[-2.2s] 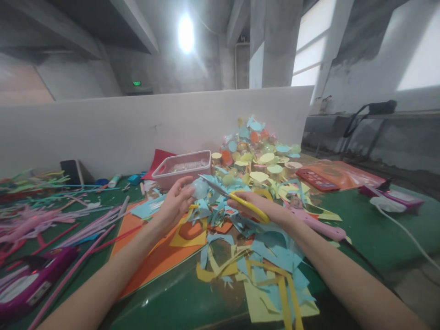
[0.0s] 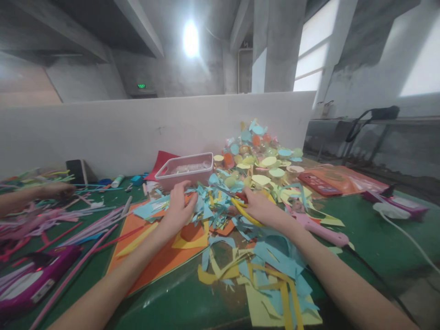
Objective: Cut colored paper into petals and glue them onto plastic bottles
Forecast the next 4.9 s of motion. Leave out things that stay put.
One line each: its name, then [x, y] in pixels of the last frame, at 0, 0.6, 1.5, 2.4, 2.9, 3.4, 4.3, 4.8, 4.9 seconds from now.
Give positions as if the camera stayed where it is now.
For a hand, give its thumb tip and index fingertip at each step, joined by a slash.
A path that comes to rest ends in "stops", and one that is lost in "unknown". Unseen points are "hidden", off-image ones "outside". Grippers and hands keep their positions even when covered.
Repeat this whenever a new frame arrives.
yellow and red handled scissors: [236, 203] [232, 210] [231, 209] [235, 203] [236, 205] [236, 204] [236, 212] [242, 217] [242, 217]
small clear plastic bottle with blue paper: [195, 195] [195, 200] [173, 197] [202, 196] [204, 195] [205, 195] [207, 200] [219, 208] [220, 209]
left hand: [197, 194]/[192, 185] [200, 197]/[204, 197] [178, 185]/[168, 183] [203, 200]/[203, 189] [204, 200]/[205, 189] [205, 202]/[207, 191] [209, 204]/[204, 196] [219, 217]/[219, 204] [220, 218]/[220, 205]
right hand: [231, 208]/[244, 203] [231, 212]/[238, 201] [232, 211]/[239, 200] [230, 205]/[244, 207] [229, 210]/[242, 210] [229, 208]/[245, 209] [236, 203]/[238, 204] [225, 210]/[225, 210] [226, 211]/[227, 212]

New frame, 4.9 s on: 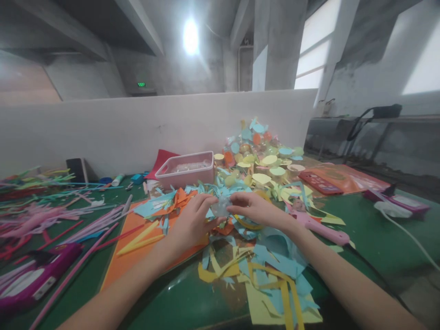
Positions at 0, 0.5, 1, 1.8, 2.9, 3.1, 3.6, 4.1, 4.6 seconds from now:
small clear plastic bottle with blue paper: [220, 207] [222, 208] [225, 223] [230, 234] stops
pink hot glue gun: [311, 224] [311, 224] [311, 224] hidden [315, 204] [322, 194] [319, 190] [287, 215] [283, 219]
left hand: [220, 216]/[220, 203] [221, 215]/[220, 203] [225, 229]/[225, 215] [234, 243]/[235, 227] [231, 242]/[234, 226] [231, 242]/[233, 226] [232, 240]/[234, 223] [232, 246]/[229, 230] [234, 246]/[227, 233]
right hand: [226, 209]/[227, 210] [229, 205]/[234, 211] [230, 205]/[242, 212] unknown

